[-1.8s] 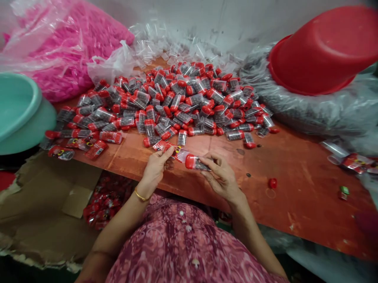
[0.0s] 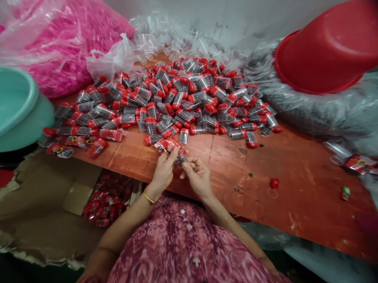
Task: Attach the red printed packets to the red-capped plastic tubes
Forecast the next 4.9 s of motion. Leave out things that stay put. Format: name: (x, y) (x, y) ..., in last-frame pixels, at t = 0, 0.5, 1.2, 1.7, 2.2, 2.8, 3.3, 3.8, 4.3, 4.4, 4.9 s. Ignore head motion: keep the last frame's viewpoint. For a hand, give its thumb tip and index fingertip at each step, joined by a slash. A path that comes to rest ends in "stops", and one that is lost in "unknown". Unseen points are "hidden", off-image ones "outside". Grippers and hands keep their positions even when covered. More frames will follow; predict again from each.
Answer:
red-capped plastic tube: (178, 157) (151, 159) hidden hidden hidden hidden hidden hidden hidden hidden hidden
red printed packet: (174, 150) (150, 158) hidden hidden hidden hidden hidden hidden hidden hidden hidden
red-capped plastic tube: (184, 137) (184, 137) (190, 149) (191, 148) (192, 148) (198, 152) (192, 170) (189, 166) (186, 159) stops
red printed packet: hidden hidden hidden (170, 146) (177, 151) (168, 146) (178, 157) (178, 153) (179, 147) (178, 148) (182, 149)
left hand: (182, 150)/(184, 154) (157, 160)/(157, 163) (166, 154)/(164, 146) (171, 151)/(172, 148) (182, 154)/(179, 159) (170, 142)/(169, 147) (178, 152)/(178, 157) (185, 158)/(182, 155) (185, 155)/(182, 153) (186, 156)/(182, 153) (186, 157)/(188, 158)
right hand: (183, 162)/(186, 163) (166, 161)/(173, 162) (187, 159)/(185, 155) (181, 155)/(182, 149) (186, 154)/(183, 162) (198, 155)/(194, 154) (192, 167)/(186, 169) (192, 163)/(186, 164) (190, 160)/(188, 158) (192, 159)/(191, 158) (195, 162)/(193, 160)

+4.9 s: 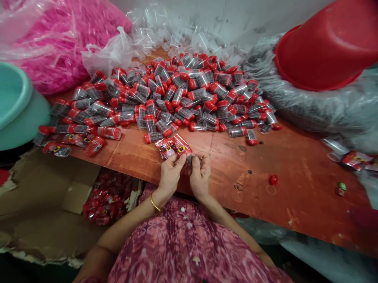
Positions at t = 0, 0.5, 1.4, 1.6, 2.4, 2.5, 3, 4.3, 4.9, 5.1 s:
red-capped plastic tube: (186, 156) (186, 156) (180, 155) (179, 156) (162, 158) (156, 157) (116, 151) stops
red printed packet: (181, 147) (181, 148) (174, 149) (171, 151) (160, 155) (155, 156) (116, 151) stops
left hand: (186, 154)/(188, 156) (190, 155)/(187, 157) (182, 153)/(181, 160) (181, 152)/(182, 156) (172, 158)/(174, 162) (164, 158)/(166, 161) (118, 155)/(102, 145) (166, 149)/(167, 138) (172, 148)/(168, 141) (176, 145)/(175, 154)
right hand: (195, 159)/(193, 157) (193, 159)/(192, 156) (190, 161)/(186, 158) (189, 161)/(183, 161) (169, 165)/(175, 169) (165, 164)/(170, 166) (176, 136)/(176, 127) (171, 147)/(176, 149) (181, 140)/(179, 146) (178, 145)/(180, 155)

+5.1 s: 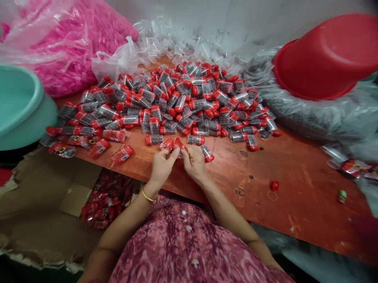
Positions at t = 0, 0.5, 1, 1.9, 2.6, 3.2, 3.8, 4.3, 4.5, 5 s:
red-capped plastic tube: (207, 153) (206, 158) (206, 162) (203, 174) (203, 178) (199, 174) (195, 163) (192, 160) stops
red printed packet: (178, 147) (174, 151) (183, 154) (186, 158) (184, 160) (188, 163) (188, 151) (184, 151) (180, 151) (184, 149)
left hand: (180, 149)/(178, 158) (177, 152)/(174, 154) (185, 151)/(182, 155) (191, 154)/(189, 162) (187, 156)/(185, 164) (189, 159)/(182, 169) (196, 160)/(191, 156) (193, 158)/(191, 165) (190, 158)/(191, 161) (192, 158)/(194, 163)
right hand: (182, 148)/(183, 159) (201, 152)/(192, 152) (209, 163)/(206, 156) (205, 170)/(199, 175) (206, 175)/(200, 178) (202, 173)/(195, 175) (202, 167)/(195, 165) unknown

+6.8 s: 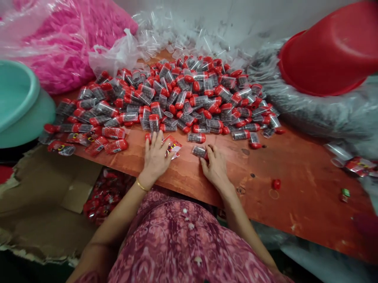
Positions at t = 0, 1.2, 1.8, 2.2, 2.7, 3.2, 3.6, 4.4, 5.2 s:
red-capped plastic tube: (200, 152) (201, 136) (201, 136) (201, 155) (212, 156) (206, 154) (204, 155) (197, 149) (197, 156)
red printed packet: hidden (185, 132) (180, 145) (176, 137) (187, 132) (191, 137) (189, 141) (182, 141) (189, 144)
left hand: (171, 151)/(169, 140) (167, 142)/(166, 134) (185, 148)/(183, 153) (182, 136)/(178, 139) (190, 126)/(184, 135) (194, 130)/(190, 135) (193, 133)/(187, 142) (198, 146)/(193, 143) (203, 155)/(197, 158)
right hand: (202, 158)/(203, 146) (189, 137)/(185, 142) (183, 149)/(180, 157) (206, 151)/(194, 147) (210, 161)/(207, 154) (207, 161)/(206, 145) (205, 161)/(201, 147) (198, 158)/(203, 140) (196, 162)/(193, 160)

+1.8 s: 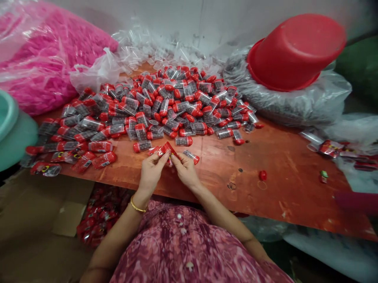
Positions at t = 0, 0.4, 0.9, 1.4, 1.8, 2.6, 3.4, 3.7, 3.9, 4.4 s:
red-capped plastic tube: (191, 156) (190, 158) (200, 158) (191, 156) (190, 158) (183, 153) (183, 160) (183, 158) (182, 156) (179, 155)
red printed packet: (167, 151) (162, 144) (172, 138) (175, 142) (174, 146) (167, 148) (175, 150) (175, 150) (176, 147) (170, 148)
left hand: (171, 154)/(171, 159) (167, 142)/(165, 145) (174, 133)/(170, 142) (176, 135)/(174, 140) (176, 138)/(173, 147) (182, 150)/(178, 148) (189, 158)/(184, 161) (185, 158)/(185, 163) (185, 161)/(186, 166) (179, 156)/(180, 160)
right hand: (170, 155)/(169, 163) (194, 153)/(182, 151) (199, 163)/(195, 157) (194, 163)/(189, 148) (193, 163)/(186, 151) (185, 162)/(188, 144) (183, 165)/(181, 164) (183, 163)/(183, 161) (183, 162)/(182, 164) (180, 163)/(177, 160)

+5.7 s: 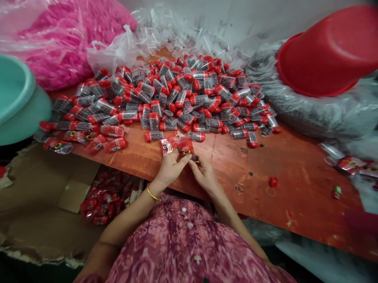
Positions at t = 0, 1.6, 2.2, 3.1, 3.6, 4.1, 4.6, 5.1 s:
red-capped plastic tube: (190, 153) (196, 163) hidden hidden hidden hidden hidden hidden
red printed packet: (185, 147) (195, 163) hidden hidden hidden hidden hidden hidden
red-capped plastic tube: (196, 137) (196, 137) (195, 136) (194, 155) (194, 156) (194, 156) (198, 158) (206, 162)
red printed packet: (174, 138) (174, 138) (174, 138) (178, 136) (190, 141) (183, 149) (177, 149) (179, 151)
left hand: (191, 156)/(192, 153) (184, 168)/(189, 161) unknown
right hand: (190, 162)/(188, 156) (193, 167)/(190, 164) (197, 143)/(196, 136) (197, 151)/(195, 147) (197, 142)/(194, 151) (190, 152)/(184, 159) (206, 160)/(197, 157) (197, 166)/(212, 157)

